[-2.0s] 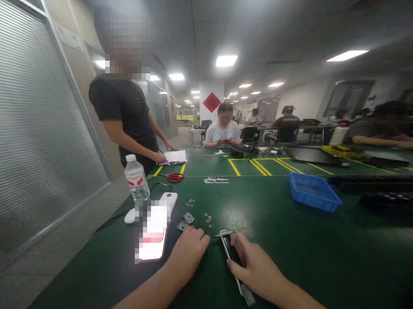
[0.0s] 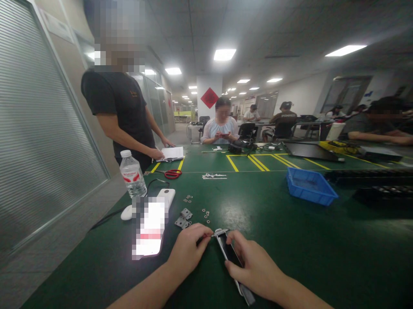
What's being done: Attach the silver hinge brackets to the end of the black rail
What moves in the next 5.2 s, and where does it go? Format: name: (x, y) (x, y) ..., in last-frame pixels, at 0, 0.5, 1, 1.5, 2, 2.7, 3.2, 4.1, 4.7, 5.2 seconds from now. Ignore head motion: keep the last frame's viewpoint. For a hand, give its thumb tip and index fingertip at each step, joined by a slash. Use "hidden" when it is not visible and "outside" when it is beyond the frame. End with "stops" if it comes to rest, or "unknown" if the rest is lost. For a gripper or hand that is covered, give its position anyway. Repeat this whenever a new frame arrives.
black rail with silver frame: (230, 258) (231, 263) (230, 264) (230, 265) (230, 264) (230, 265) stops

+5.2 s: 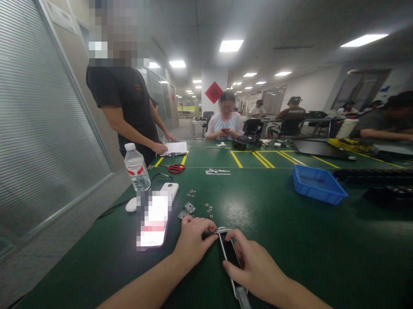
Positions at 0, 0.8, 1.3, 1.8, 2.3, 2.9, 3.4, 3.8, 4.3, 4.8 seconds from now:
small silver nut: (211, 215) (211, 215) (211, 215) (210, 215) (209, 214) (226, 240) (228, 242) (239, 229) (234, 231) (231, 231)
left hand: (216, 236)/(217, 234) (213, 237)/(218, 234) (201, 234)/(210, 215) (204, 232)/(216, 212) (202, 226)/(211, 217) (228, 246)/(221, 232) (230, 247)/(220, 232) (211, 234)/(215, 227) (214, 235)/(218, 234) (215, 234)/(218, 235)
right hand: (229, 265)/(225, 246) (227, 266)/(224, 248) (228, 253)/(228, 240) (230, 247)/(230, 238) (233, 248)/(229, 242) (230, 250)/(224, 245) (232, 248)/(223, 250) (242, 233)/(237, 231) (238, 233)/(232, 231) (233, 234)/(227, 232)

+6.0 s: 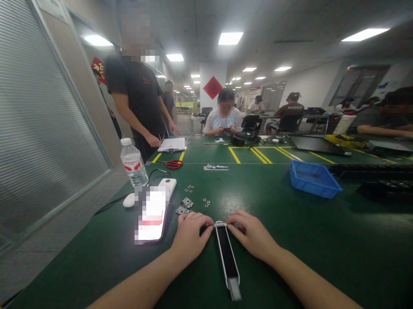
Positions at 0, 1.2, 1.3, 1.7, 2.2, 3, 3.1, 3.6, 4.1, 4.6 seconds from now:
small silver nut: (206, 205) (205, 206) (205, 208) hidden hidden (207, 221) (206, 220) (209, 224) stops
left hand: (212, 226)/(215, 227) (200, 223)/(209, 209) (200, 224)/(210, 213) (199, 223)/(210, 217) (200, 221)/(209, 220) (204, 224)/(211, 220) (203, 225)/(210, 219) (206, 226)/(213, 226) stops

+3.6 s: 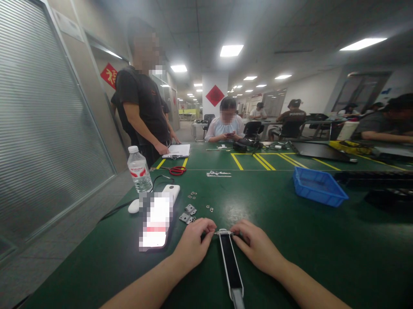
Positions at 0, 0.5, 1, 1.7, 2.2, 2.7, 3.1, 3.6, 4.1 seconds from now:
left hand: (210, 234)/(217, 233) (210, 234)/(216, 234) (210, 233)/(215, 236) (213, 235)/(215, 236) (215, 235)/(217, 235) (216, 236)/(218, 234) (216, 236)/(219, 233) (216, 238)/(220, 231) (203, 232)/(211, 207)

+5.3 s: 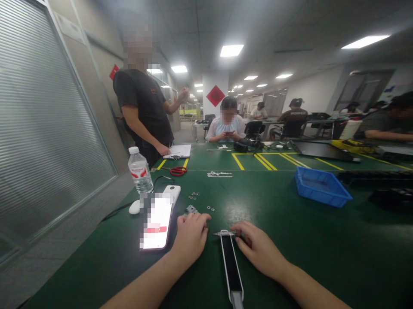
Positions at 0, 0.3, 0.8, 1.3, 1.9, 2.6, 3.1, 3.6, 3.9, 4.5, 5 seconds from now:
small silver nut: hidden hidden hidden hidden (216, 229) (228, 241) (229, 242) (240, 235) (237, 235) (235, 235) (233, 235)
left hand: (204, 229)/(211, 221) (205, 229)/(206, 229) (206, 229)/(206, 230) (205, 230)/(207, 231) (216, 233)/(216, 227) (226, 243)/(223, 241) (225, 242)/(224, 242) (212, 236)/(217, 236) stops
right hand: (238, 239)/(230, 236) (238, 238)/(231, 237) (239, 238)/(231, 237) (239, 239)/(230, 236) (234, 244)/(228, 237) (231, 248)/(227, 245) (232, 248)/(229, 247) (241, 237)/(241, 237) (238, 237)/(236, 238) (236, 237)/(235, 237) (233, 237)/(232, 237)

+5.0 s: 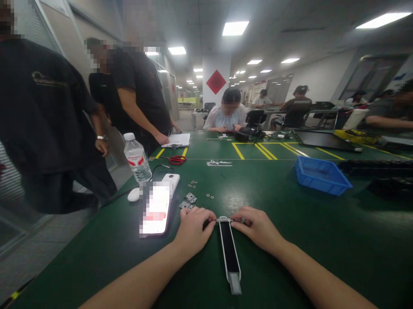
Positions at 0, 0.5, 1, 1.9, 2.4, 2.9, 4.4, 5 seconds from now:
small silver nut: (212, 197) (212, 197) (212, 197) hidden hidden (212, 203) (214, 214) (212, 216)
left hand: (213, 221)/(217, 223) (213, 221)/(217, 223) (214, 221)/(217, 223) (206, 218)/(216, 195) (206, 218)/(217, 197) (208, 217)/(215, 206) (209, 216)/(217, 215) (210, 218)/(215, 220)

